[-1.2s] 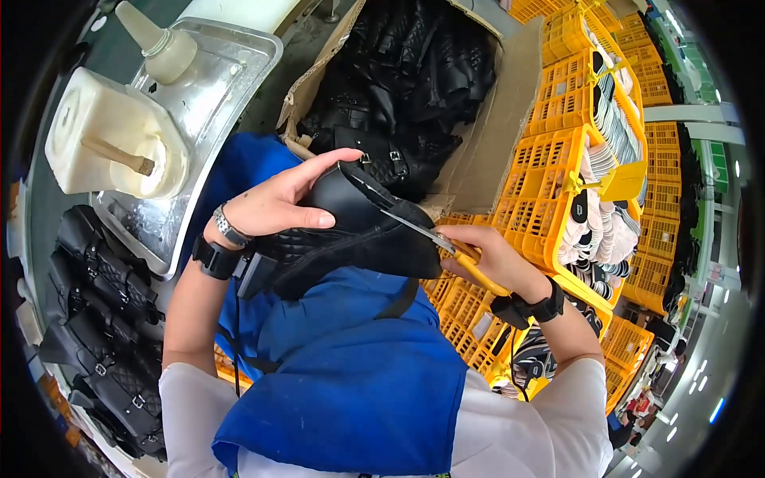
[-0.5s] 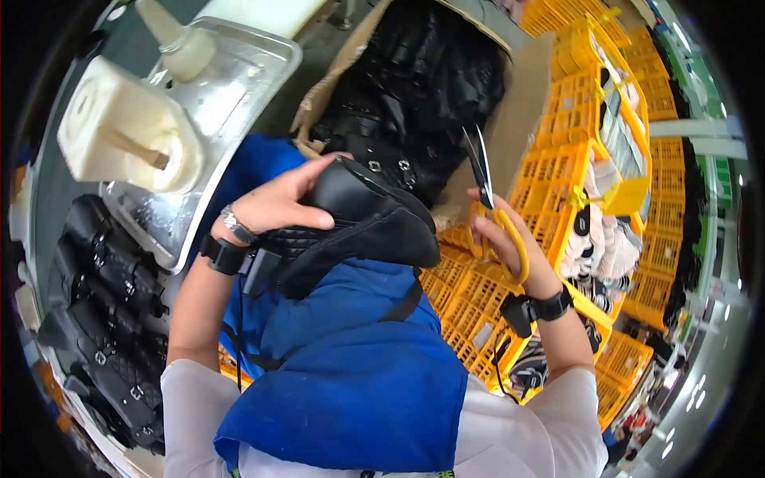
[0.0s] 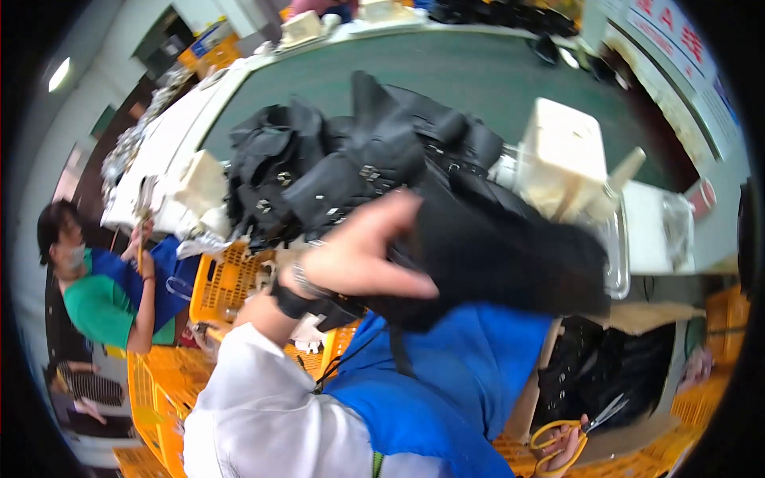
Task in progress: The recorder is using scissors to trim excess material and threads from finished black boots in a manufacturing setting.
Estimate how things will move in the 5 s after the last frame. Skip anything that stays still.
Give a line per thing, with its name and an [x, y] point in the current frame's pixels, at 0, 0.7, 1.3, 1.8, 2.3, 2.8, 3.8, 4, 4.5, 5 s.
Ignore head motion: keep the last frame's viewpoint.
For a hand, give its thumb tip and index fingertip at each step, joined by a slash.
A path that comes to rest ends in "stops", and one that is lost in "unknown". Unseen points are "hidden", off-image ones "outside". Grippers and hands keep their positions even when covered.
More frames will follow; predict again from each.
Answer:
yellow-handled scissors: [580, 433] [589, 399] [577, 405] [554, 452] [550, 417] [563, 417] [574, 428] [574, 430] [552, 428] [542, 453]
black buckled boot upper: [472, 251] [324, 135] [379, 155] stops
black buckled boot upper: [548, 382] [548, 382] [548, 382] [544, 389] [484, 386] [506, 368] [527, 374] [527, 376] [507, 375] [514, 380]
left hand: [426, 285]/[443, 216] [322, 162]/[335, 120] [472, 309]/[513, 285] [558, 372]/[570, 345] [507, 351]/[501, 350] [500, 391]/[535, 387] [545, 371]/[587, 349] [548, 386]/[585, 361] [560, 385]/[562, 369] [557, 381]/[559, 370]
right hand: [571, 439]/[581, 420] [585, 394]/[592, 381] [571, 403]/[578, 393] [550, 442]/[557, 442] [544, 410]/[552, 405] [554, 409]/[562, 404] [562, 422]/[571, 412] [564, 423]/[575, 412] [543, 423]/[547, 415] [531, 460]/[552, 442]

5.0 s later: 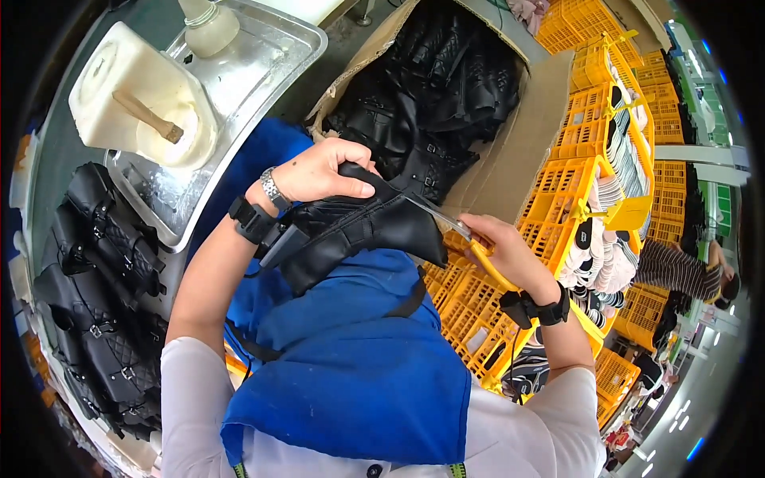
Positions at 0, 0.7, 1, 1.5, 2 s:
yellow-handled scissors: [469, 238] [454, 243] stops
right hand: [469, 254]/[462, 220] [453, 257]/[441, 226] [445, 258]/[437, 224] [445, 263]/[437, 230] [451, 257]/[442, 225]

